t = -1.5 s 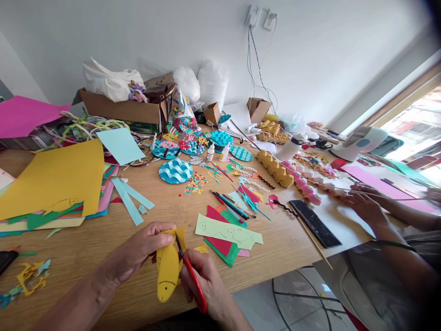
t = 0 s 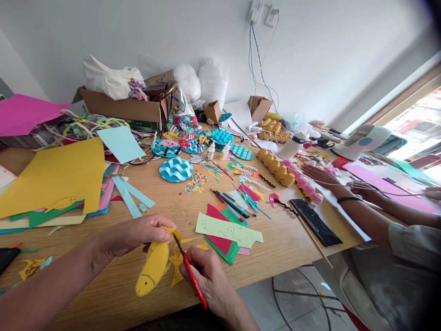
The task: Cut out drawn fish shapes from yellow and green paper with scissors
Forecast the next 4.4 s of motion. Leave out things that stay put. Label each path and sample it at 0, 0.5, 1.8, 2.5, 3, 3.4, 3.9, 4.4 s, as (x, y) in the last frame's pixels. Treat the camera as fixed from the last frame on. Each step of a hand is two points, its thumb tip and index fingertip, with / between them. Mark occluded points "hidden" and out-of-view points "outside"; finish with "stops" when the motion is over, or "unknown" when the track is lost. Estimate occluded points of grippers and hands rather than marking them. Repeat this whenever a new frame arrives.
red-handled scissors: (189, 269) (189, 268) (190, 252) (186, 258) (190, 258) stops
yellow paper fish: (155, 262) (155, 258) (167, 223) (159, 221) (161, 221) stops
left hand: (173, 238)/(171, 240) (173, 235)/(173, 237) (157, 254)/(175, 242) (179, 218)/(173, 232) (181, 219)/(175, 233) stops
right hand: (178, 262)/(194, 277) (175, 261)/(188, 277) (179, 237)/(187, 260) (173, 245)/(179, 266) (179, 243)/(187, 266) (179, 249)/(186, 266) (177, 247)/(183, 267) (180, 250)/(188, 267)

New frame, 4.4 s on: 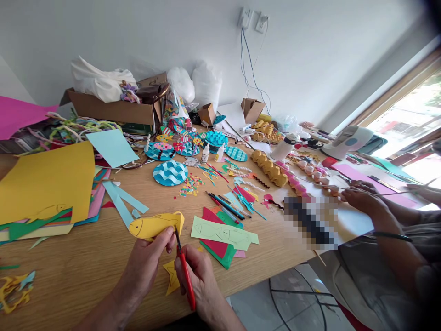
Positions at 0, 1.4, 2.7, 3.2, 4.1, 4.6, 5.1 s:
red-handled scissors: (184, 268) (184, 269) (182, 270) (185, 269) (193, 268) stops
yellow paper fish: (156, 226) (157, 221) (142, 245) (163, 250) (174, 250) (173, 253) (172, 254)
left hand: (175, 228)/(168, 243) (175, 228)/(164, 238) (166, 234)/(156, 242) (176, 231)/(173, 243) (185, 230)/(181, 242) stops
right hand: (175, 257)/(183, 275) (176, 261)/(187, 278) (169, 268)/(182, 283) (175, 255)/(174, 275) (182, 250)/(182, 271) (177, 251)/(185, 272) (178, 255)/(184, 272)

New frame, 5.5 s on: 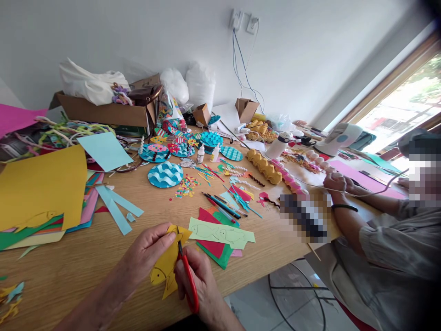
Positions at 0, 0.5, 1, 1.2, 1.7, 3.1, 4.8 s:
yellow paper fish: (165, 260) (162, 263) (160, 264) (161, 265) (160, 266) (154, 273) (142, 262)
left hand: (179, 233)/(174, 247) (179, 236)/(169, 250) (176, 235)/(166, 249) (179, 236)/(168, 250) (181, 239)/(169, 252) (179, 246)/(172, 259) (171, 249)/(175, 259)
right hand: (176, 254)/(181, 278) (173, 258)/(183, 284) (170, 261)/(180, 281) (171, 259)/(181, 281) (171, 260)/(183, 281) (172, 266)/(185, 287) (171, 270)/(189, 284)

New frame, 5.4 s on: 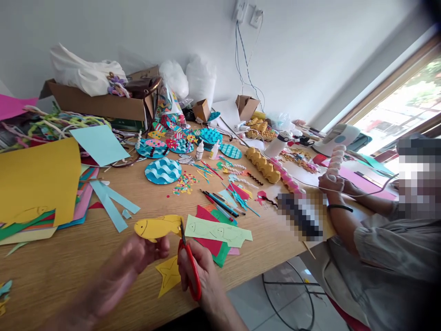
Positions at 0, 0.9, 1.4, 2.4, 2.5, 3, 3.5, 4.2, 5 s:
red-handled scissors: (189, 258) (179, 267) stops
yellow paper fish: (157, 227) (145, 233) (146, 232) (148, 226) (148, 226) (147, 226) (148, 225) (150, 224) (153, 221)
left hand: (145, 238)/(164, 239) (167, 230)/(165, 232) (168, 230)/(166, 228) (169, 230)/(165, 236) (169, 230)/(165, 236) (167, 232)/(163, 237) (169, 231)/(167, 236) (167, 232)/(160, 243) (169, 234)/(163, 242)
right hand: (177, 246)/(182, 267) (165, 257)/(172, 276) (166, 258)/(174, 276) (166, 260)/(180, 279) (167, 261)/(181, 278) (170, 265)/(179, 279) (169, 259)/(183, 278) (168, 266)/(178, 279) (168, 259)/(184, 278)

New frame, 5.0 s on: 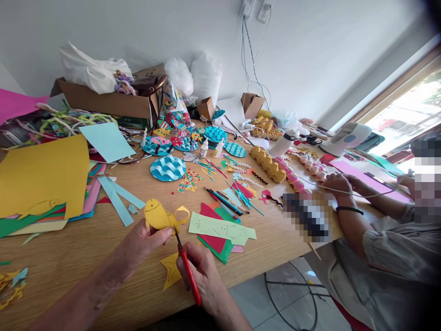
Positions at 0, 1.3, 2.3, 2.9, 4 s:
right hand: (173, 254)/(189, 273) (173, 259)/(185, 275) (173, 259)/(186, 272) (172, 259)/(184, 273) (169, 256)/(177, 270)

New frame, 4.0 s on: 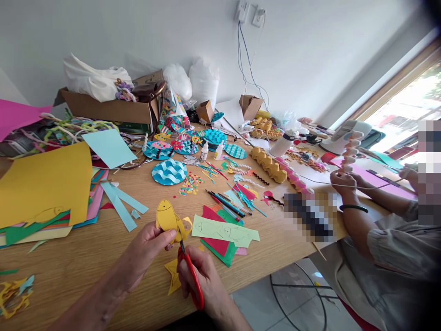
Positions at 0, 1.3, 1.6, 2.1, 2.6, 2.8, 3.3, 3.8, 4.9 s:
yellow paper fish: (168, 220) (167, 226) (168, 226) (166, 226) (165, 227) (165, 227) (164, 227) (164, 229) (173, 238)
left hand: (178, 231)/(172, 239) (177, 233)/(170, 244) (179, 235)/(169, 246) (177, 233)/(169, 244) (175, 232)/(166, 245) (175, 234)/(166, 246) (174, 231)/(167, 243) (173, 233)/(166, 243) (176, 227)/(171, 233)

